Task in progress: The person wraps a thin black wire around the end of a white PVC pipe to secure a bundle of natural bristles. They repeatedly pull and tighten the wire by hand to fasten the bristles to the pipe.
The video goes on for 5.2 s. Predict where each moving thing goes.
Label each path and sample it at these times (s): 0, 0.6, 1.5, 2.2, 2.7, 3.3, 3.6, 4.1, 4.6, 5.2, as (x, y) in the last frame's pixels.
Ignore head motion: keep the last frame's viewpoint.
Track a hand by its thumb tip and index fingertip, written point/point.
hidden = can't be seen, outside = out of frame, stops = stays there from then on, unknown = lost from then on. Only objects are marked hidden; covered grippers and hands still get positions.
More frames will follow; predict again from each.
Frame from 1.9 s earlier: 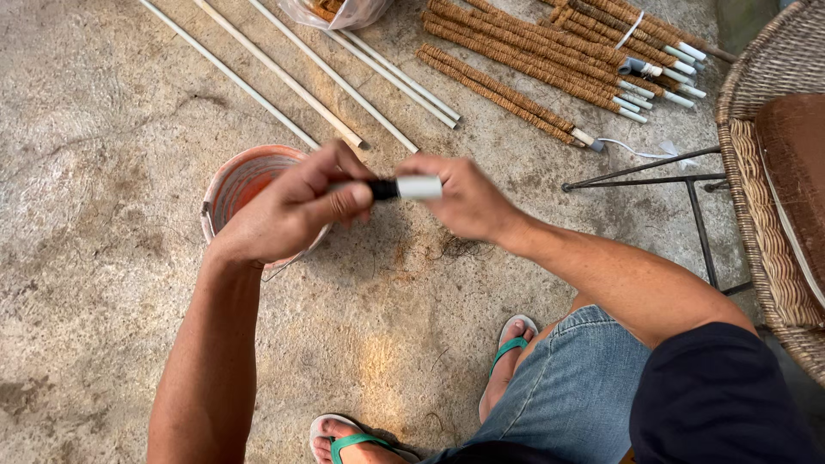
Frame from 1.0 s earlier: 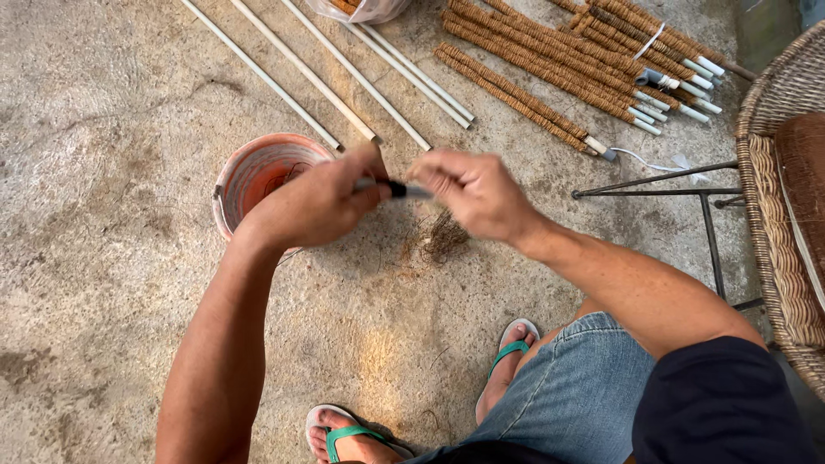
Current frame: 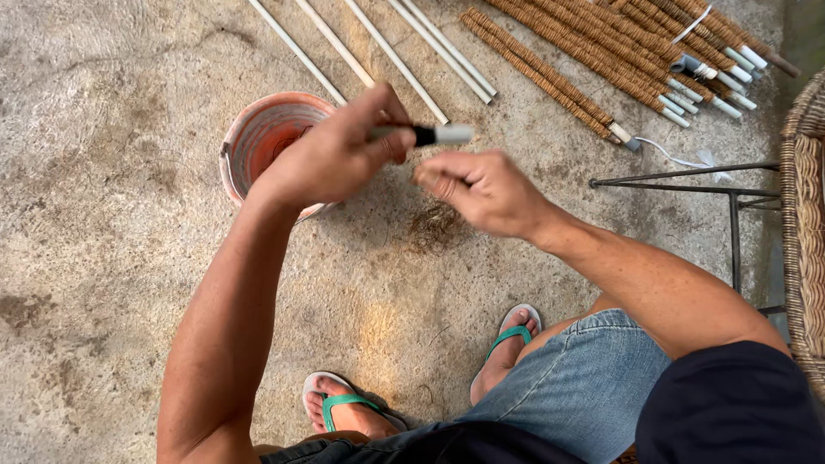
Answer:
short white PVC pipe wound with black wire: (424, 135) (432, 160) (408, 166) (418, 137) (433, 198) (409, 165) (412, 136) (422, 195) (431, 159) (393, 130)
left hand: (407, 143)/(400, 137) (413, 161)/(410, 159) (387, 171)/(381, 170) (399, 154)/(392, 148) (421, 201)/(419, 195) (395, 171)/(386, 168) (402, 142)/(392, 133) (406, 199)/(402, 193) (415, 163)/(410, 161) (379, 137)/(371, 132)
right hand: (432, 186)/(423, 192) (443, 164)/(431, 163) (435, 176)/(426, 183) (432, 182)/(425, 185) (442, 152)/(433, 153) (429, 179)/(430, 190) (417, 204)/(415, 203) (442, 153)/(432, 158) (434, 173)/(429, 179) (429, 219)/(414, 182)

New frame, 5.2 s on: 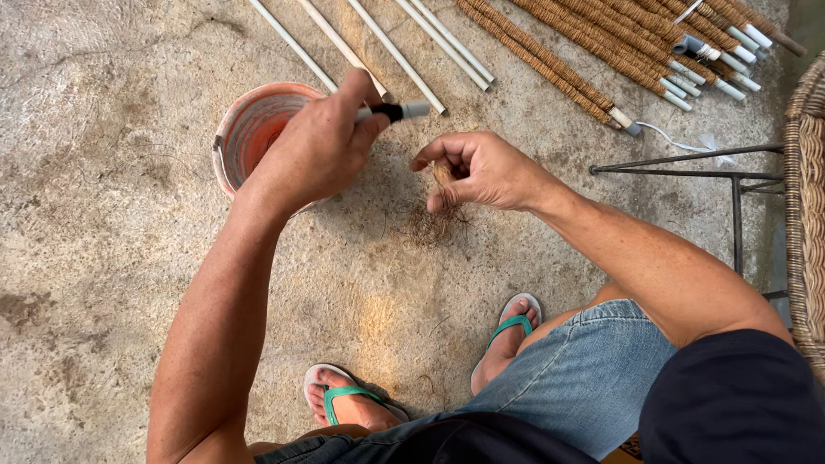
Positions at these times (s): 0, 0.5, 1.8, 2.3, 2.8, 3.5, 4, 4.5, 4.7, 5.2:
short white PVC pipe wound with black wire: (391, 113) (384, 133) (400, 170) (394, 79) (407, 83) (420, 136) (419, 125) (416, 144) (439, 153) (412, 108)
tangled clump of thin black wire and fibers: (434, 222) (448, 213) (455, 201) (399, 177) (427, 200) (444, 204) (452, 208) (447, 204) (455, 205) (444, 203)
left hand: (376, 121)/(368, 115) (372, 142)/(363, 128) (384, 164)/(409, 159) (370, 81)/(397, 61) (392, 92)/(393, 56) (413, 147)/(419, 125) (412, 135)/(422, 99) (407, 151)/(401, 138) (423, 166)/(434, 149) (403, 121)/(399, 105)
right hand: (430, 207)/(415, 168) (505, 126)/(430, 130) (467, 116)/(452, 131) (460, 147)/(455, 72) (428, 156)/(416, 136) (443, 159)/(436, 152) (438, 170)/(431, 168) (442, 161)/(435, 169) (450, 155)/(438, 154) (437, 174)/(431, 175)

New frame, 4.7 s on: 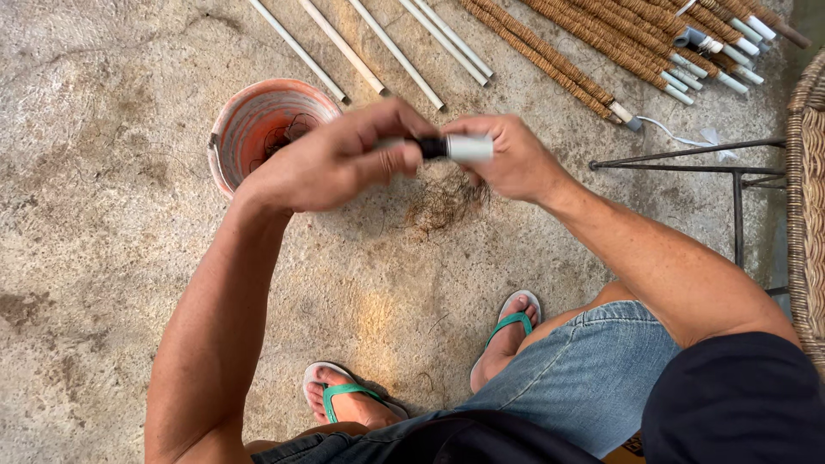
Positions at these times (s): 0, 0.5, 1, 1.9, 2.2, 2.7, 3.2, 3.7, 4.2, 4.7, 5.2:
short white PVC pipe wound with black wire: (436, 147) (408, 102) (408, 158) (405, 154) (397, 106) (419, 157) (351, 100) (321, 130) (314, 140) (305, 141) (305, 135)
tangled clump of thin black wire and fibers: (454, 200) (442, 198) (444, 202) (436, 202) (433, 190) (468, 150) (408, 145) (383, 149) (369, 153) (370, 172) (363, 178)
left hand: (420, 161)/(431, 144) (399, 116)/(395, 99) (401, 167)/(399, 159) (398, 163)/(397, 154) (382, 120)/(384, 111) (407, 171)/(402, 147) (355, 116)/(358, 88) (334, 132)/(341, 126) (341, 132)/(333, 135) (329, 134)/(315, 125) (333, 134)/(315, 122)
right hand: (448, 149)/(436, 149) (435, 169)/(429, 170) (435, 150)/(431, 155) (434, 150)/(428, 152) (417, 155)/(411, 157) (419, 149)/(419, 145) (383, 112)/(357, 112) (383, 121)/(379, 117) (407, 148)/(398, 136) (417, 142)/(413, 140) (371, 159)/(349, 150)

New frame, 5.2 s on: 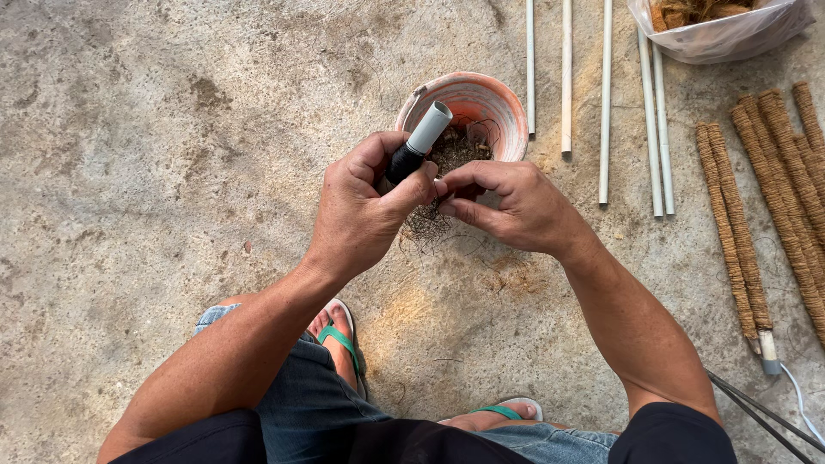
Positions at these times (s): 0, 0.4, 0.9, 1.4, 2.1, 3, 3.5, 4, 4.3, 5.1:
short white PVC pipe wound with black wire: (410, 156) (386, 138) (344, 110) (278, 88) (313, 97) (187, 67) (228, 75) (333, 110) (347, 119) (377, 163)
tangled clump of thin black wire and fibers: (425, 219) (425, 211) (431, 213) (445, 215) (393, 199) (439, 210) (452, 211) (409, 202) (400, 216) (425, 206)
left hand: (430, 173)/(427, 151) (405, 147)/(406, 133) (364, 115)/(365, 106) (303, 90)/(301, 79) (337, 104)/(335, 82) (221, 69)/(214, 55) (259, 82)/(252, 68) (356, 118)/(356, 100) (373, 129)/(373, 111) (390, 182)/(388, 164)
right hand: (445, 209)/(436, 189) (452, 207)/(450, 198) (476, 234)/(476, 229) (489, 235)/(491, 232) (401, 232)/(413, 213) (466, 221)/(459, 228) (481, 218)/(468, 203) (438, 227)/(429, 189) (400, 230)/(403, 200) (438, 202)/(440, 198)

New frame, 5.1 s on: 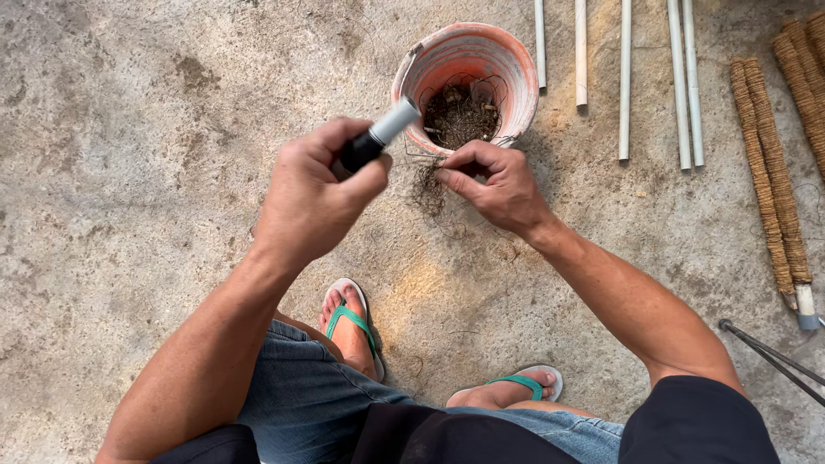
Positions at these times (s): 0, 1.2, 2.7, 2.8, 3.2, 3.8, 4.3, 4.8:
short white PVC pipe wound with black wire: (367, 146) (389, 164) (378, 166) (384, 166) (397, 178) (390, 171) (396, 177) (421, 197)
tangled clump of thin black wire and fibers: (429, 184) (441, 185) (443, 173) (449, 173) (449, 200) (486, 176) (512, 169) (504, 190)
left hand: (382, 165)/(380, 144) (421, 169)/(413, 170) (412, 165)/(417, 160) (417, 167)/(420, 166) (432, 184)/(433, 167) (418, 177)/(414, 160) (430, 184)/(422, 169) (452, 208)/(450, 159)
right hand: (443, 178)/(446, 174) (493, 150)/(486, 155) (755, 85)/(767, 75) (703, 76)/(707, 68) (457, 189)/(455, 173) (518, 144)/(517, 131) (545, 130)/(537, 122) (533, 149)/(522, 138)

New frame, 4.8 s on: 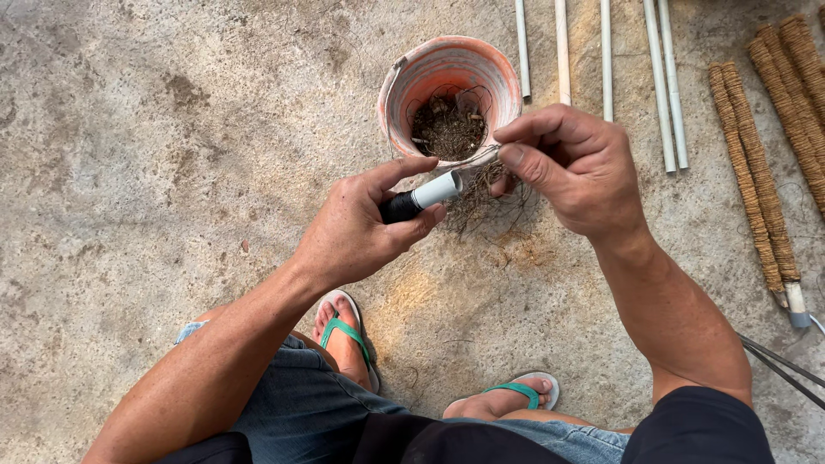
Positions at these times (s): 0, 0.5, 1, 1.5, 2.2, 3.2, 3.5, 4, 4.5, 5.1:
short white PVC pipe wound with black wire: (406, 205) (385, 186) (349, 162) (377, 182) (419, 205) (409, 194) (414, 200) (415, 202) (392, 183) (376, 175)
tangled clump of thin black wire and fibers: (487, 196) (506, 173) (471, 170) (479, 178) (483, 209) (452, 210) (458, 204) (458, 208) (457, 199) (466, 179)
left hand: (438, 215)/(434, 166) (416, 191)/(397, 211) (393, 156)/(383, 184) (421, 182)/(410, 161) (457, 213)/(454, 193) (448, 199)/(443, 198) (454, 205)/(449, 202) (453, 204)/(449, 191) (434, 188)/(433, 192) (423, 180)/(420, 184)
right hand: (514, 155)/(503, 144) (547, 123)/(538, 114) (543, 125)/(538, 111) (520, 159)/(510, 144) (492, 183)/(480, 165) (473, 207)/(481, 193) (468, 204)/(471, 189) (469, 203)/(475, 195) (504, 173)/(508, 182) (565, 123)/(566, 132)

